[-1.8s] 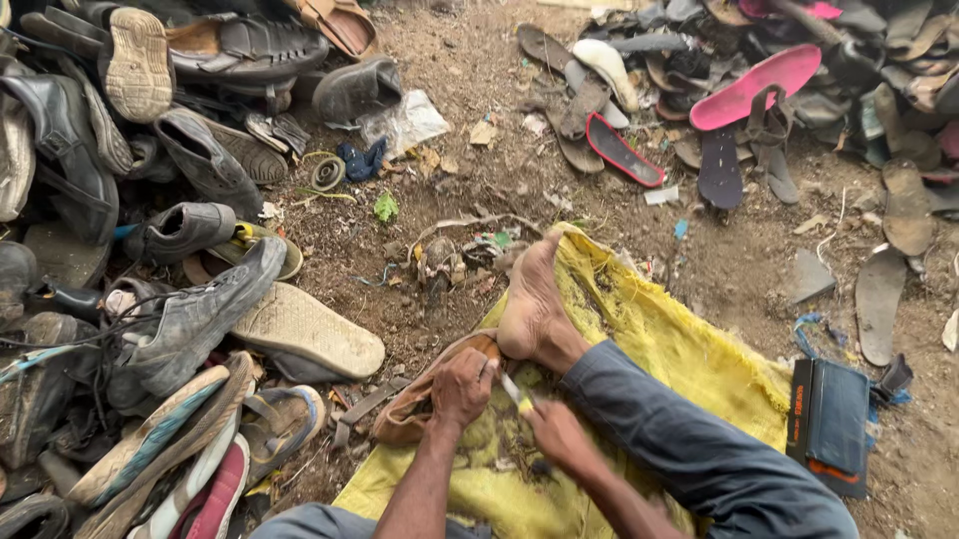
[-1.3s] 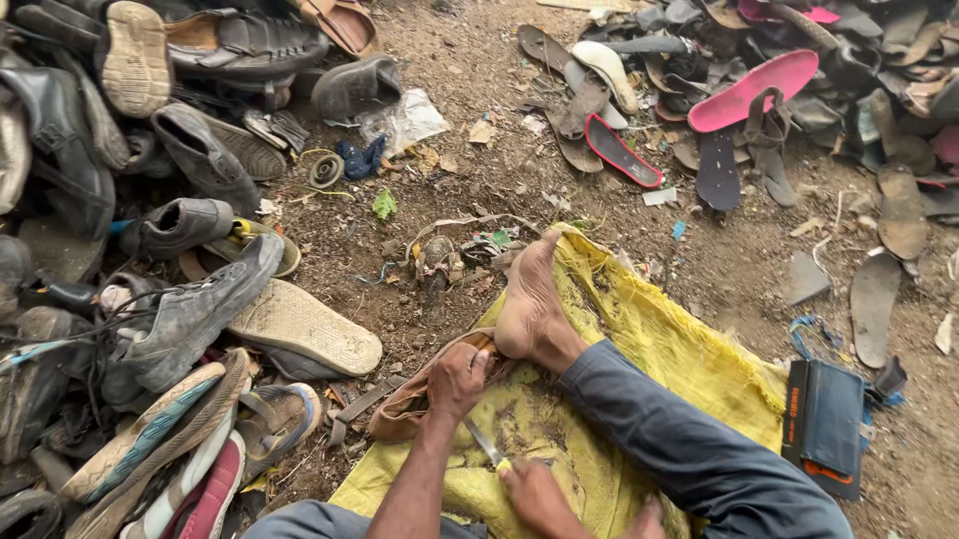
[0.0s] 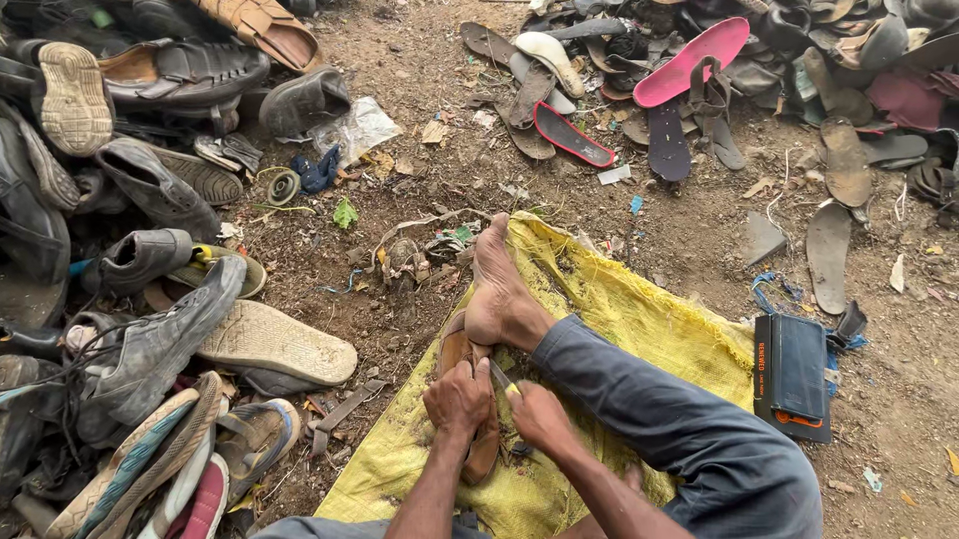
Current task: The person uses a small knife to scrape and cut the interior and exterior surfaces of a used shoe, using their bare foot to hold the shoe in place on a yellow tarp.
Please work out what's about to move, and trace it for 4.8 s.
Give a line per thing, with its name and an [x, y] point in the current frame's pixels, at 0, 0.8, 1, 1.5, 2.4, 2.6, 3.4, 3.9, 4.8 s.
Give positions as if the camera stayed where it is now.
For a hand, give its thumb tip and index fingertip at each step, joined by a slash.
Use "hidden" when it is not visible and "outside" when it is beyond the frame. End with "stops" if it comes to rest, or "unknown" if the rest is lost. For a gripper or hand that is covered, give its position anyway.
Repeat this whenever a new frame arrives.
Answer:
small knife with yellow handle: hidden hidden [525, 441] [551, 430] [520, 428] [528, 457] [539, 525] [557, 523] [543, 521]
tan leather shoe: [469, 401] [477, 415] [475, 404] [475, 385] [476, 383] [475, 387] [487, 400] [501, 396] [497, 402]
left hand: [483, 359]/[472, 382] [480, 363]/[474, 392] [480, 363]/[473, 391] [511, 406]/[473, 387] [498, 408]/[487, 398] [498, 403]/[490, 403] [499, 398]/[491, 400] [507, 386]/[495, 385] [516, 478]/[505, 445]

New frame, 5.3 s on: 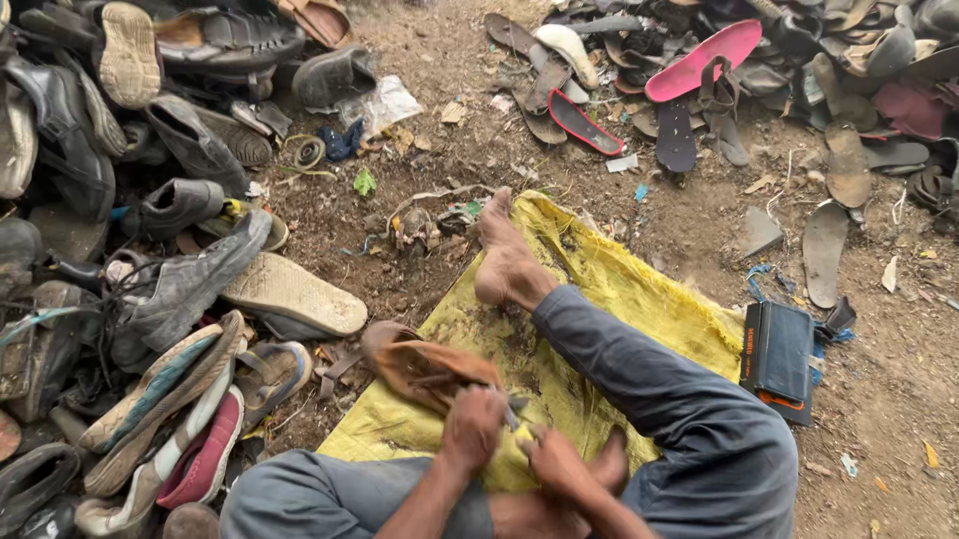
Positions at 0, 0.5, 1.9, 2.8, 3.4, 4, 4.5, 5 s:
small knife with yellow handle: [518, 428] [501, 360] [491, 401] [485, 354] [479, 385] [458, 360] [452, 386] [495, 442]
tan leather shoe: [429, 373] [400, 355] [404, 359] [411, 401] [405, 413] [404, 396] [414, 395] [429, 381]
left hand: [502, 416]/[502, 413] [474, 337]/[475, 337] [467, 361]/[464, 358] [455, 342]/[454, 340] [444, 344]/[447, 348] [422, 334]/[433, 331] [408, 337]/[417, 335] [453, 397]/[430, 352]
right hand: [513, 419]/[515, 421] [499, 362]/[504, 363] [473, 332]/[478, 315] [483, 355]/[491, 365] [482, 396]/[492, 394] [462, 360]/[468, 366] [457, 370]/[466, 372] [501, 459]/[507, 451]

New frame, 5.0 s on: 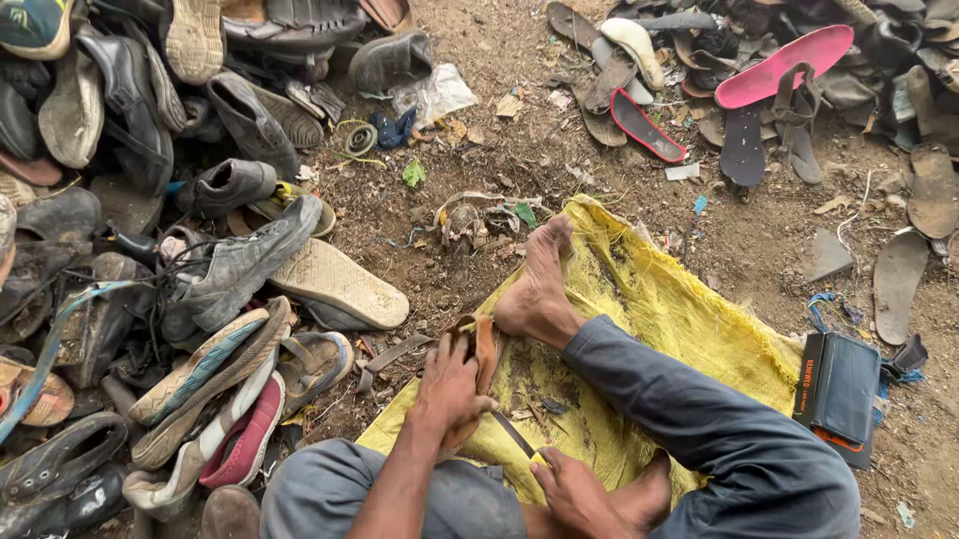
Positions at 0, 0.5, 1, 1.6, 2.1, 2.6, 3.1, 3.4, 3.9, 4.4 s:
small knife with yellow handle: [529, 451] [547, 405] [539, 384] [568, 369] [558, 365] [561, 365] [557, 376] [556, 397] [519, 358] [509, 373]
tan leather shoe: [470, 383] [479, 347] [481, 357] [490, 345] [492, 355] [488, 353] [488, 353] [485, 355] [482, 357] [475, 357]
left hand: [494, 402]/[473, 354] [507, 339]/[496, 329] [482, 324]/[477, 341] [506, 369]/[496, 359] [517, 377]/[493, 358] [532, 349]/[510, 352] [534, 384]/[485, 321] [486, 342]/[476, 344] [491, 361]/[484, 351] [463, 355]/[464, 337]
right hand: [535, 469]/[540, 461] [554, 421]/[554, 414] [543, 394]/[546, 390] [572, 382]/[570, 374] [561, 380]/[557, 370] [564, 380]/[558, 373] [559, 389]/[561, 380] [560, 408]/[565, 405] [520, 360]/[523, 366] [508, 374]/[519, 380]

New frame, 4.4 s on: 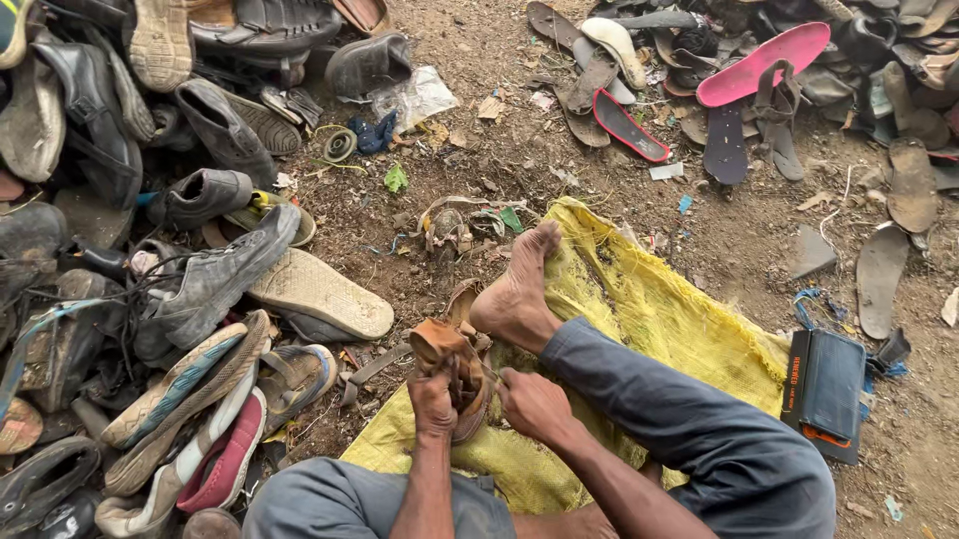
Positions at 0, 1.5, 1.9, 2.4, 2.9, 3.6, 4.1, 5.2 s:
small knife with yellow handle: [499, 382] [522, 438] [537, 403] [553, 403] [543, 385] [503, 377] [498, 401] [481, 456]
tan leather shoe: [465, 367] [468, 369] [447, 357] [473, 329] [480, 335] [483, 330] [478, 337] [487, 338]
tan leather shoe upper piece: hidden [386, 397] [435, 433] [447, 380] [439, 411] [466, 451] [475, 444] [323, 477]
left hand: [452, 364]/[453, 346] [475, 426]/[460, 417] [507, 382]/[500, 385] [523, 372]/[517, 374] [515, 383]/[503, 381] [497, 404]/[497, 406] [472, 424]/[467, 422] [299, 465]/[299, 475]
right hand: [498, 384]/[509, 389] [526, 448]/[530, 443] [542, 415]/[546, 403] [558, 417]/[560, 406] [548, 392]/[550, 401] [511, 396]/[511, 400] [509, 349]/[512, 350] [554, 292]/[552, 298]

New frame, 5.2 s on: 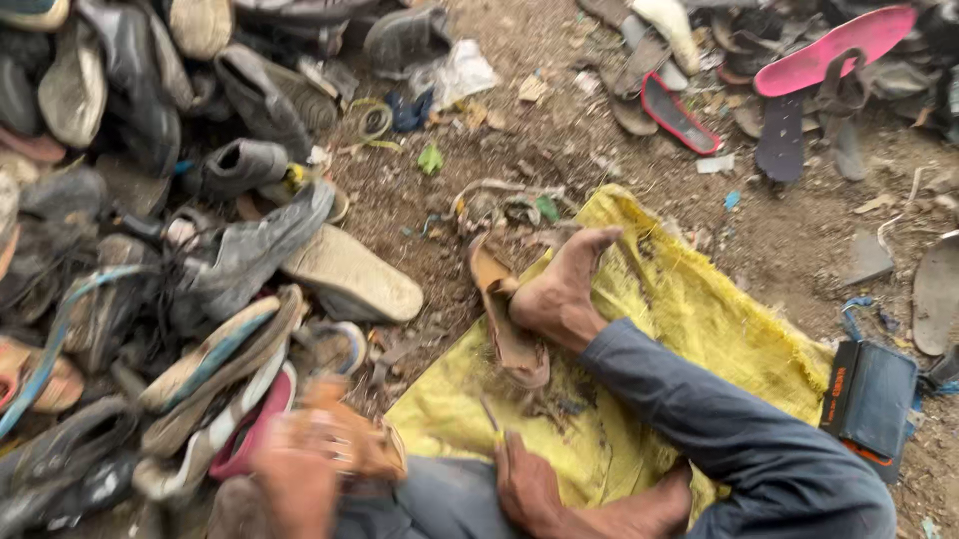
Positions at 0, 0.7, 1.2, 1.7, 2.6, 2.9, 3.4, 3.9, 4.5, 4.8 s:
small knife with yellow handle: [496, 431] [543, 351] [721, 378] [669, 99] [594, 347] [577, 407] [578, 381] [574, 374] [571, 381] [536, 373]
tan leather shoe: [508, 317] [503, 318] [673, 448] hidden hidden hidden hidden hidden hidden hidden
tan leather shoe upper piece: [345, 437] [434, 362] [405, 350] [464, 346] hidden hidden hidden hidden hidden hidden
worn gray-brown lace-up shoe: [229, 374] [229, 374] [229, 374] [229, 374] [229, 374] [229, 374] [422, 315] [461, 335] [505, 340] [502, 341]
left hand: [323, 424]/[322, 434] [444, 370]/[423, 358] [401, 336]/[363, 333] [461, 333]/[435, 321] [455, 348]/[441, 342] [312, 330]/[284, 322] [495, 340]/[492, 328] [422, 337]/[421, 321] [509, 360]/[507, 362] [500, 353]/[496, 357]
right hand: [577, 275]/[574, 283] [511, 363]/[532, 364] [711, 432]/[696, 410] [650, 128]/[657, 137] [594, 327]/[596, 310] [562, 440]/[564, 420] [565, 408]/[567, 395] [574, 386]/[566, 397] [576, 398]/[578, 397] [534, 392]/[542, 385]

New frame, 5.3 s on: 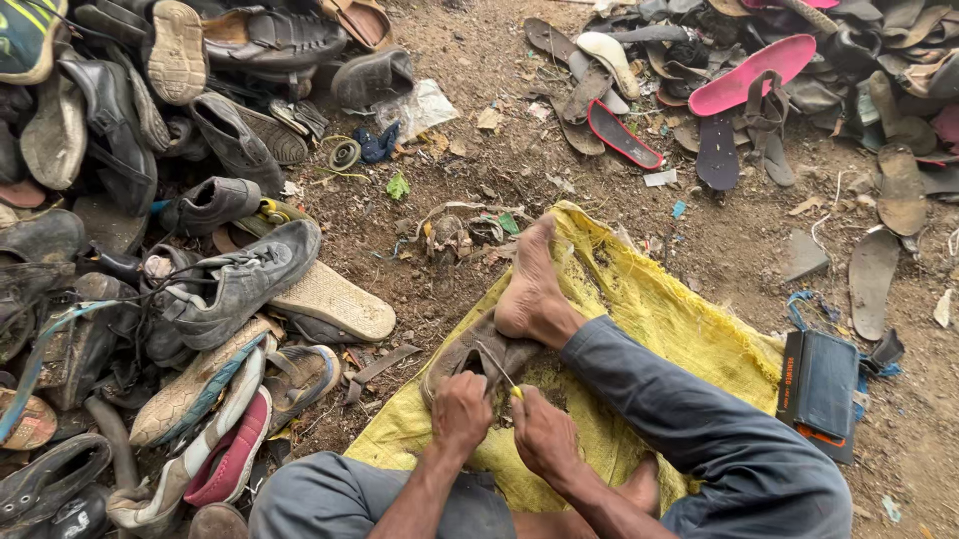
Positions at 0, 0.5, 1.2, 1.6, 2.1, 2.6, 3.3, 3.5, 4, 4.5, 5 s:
small knife with yellow handle: [509, 383] [494, 374] [517, 360] [525, 407] [500, 355] [509, 379] [545, 398] [504, 368] [503, 379] [526, 388] [524, 409]
left hand: [488, 381]/[485, 391] [490, 385]/[483, 392] [506, 365]/[490, 386] [497, 364]/[500, 369] [493, 360]/[484, 375] [490, 356]/[481, 375] [489, 350]/[480, 351] [490, 359]/[488, 361] [475, 351]/[481, 353] [478, 356]/[481, 348] [488, 357]/[488, 374]
right hand: [513, 336]/[523, 330] [511, 261]/[521, 262] [522, 251]/[531, 257] [519, 252]/[528, 259] [522, 256]/[531, 265] [514, 256]/[523, 265] [517, 258]/[525, 270] [515, 259]/[523, 271] [514, 257]/[523, 271] [515, 259]/[522, 274] [528, 416]/[532, 434]

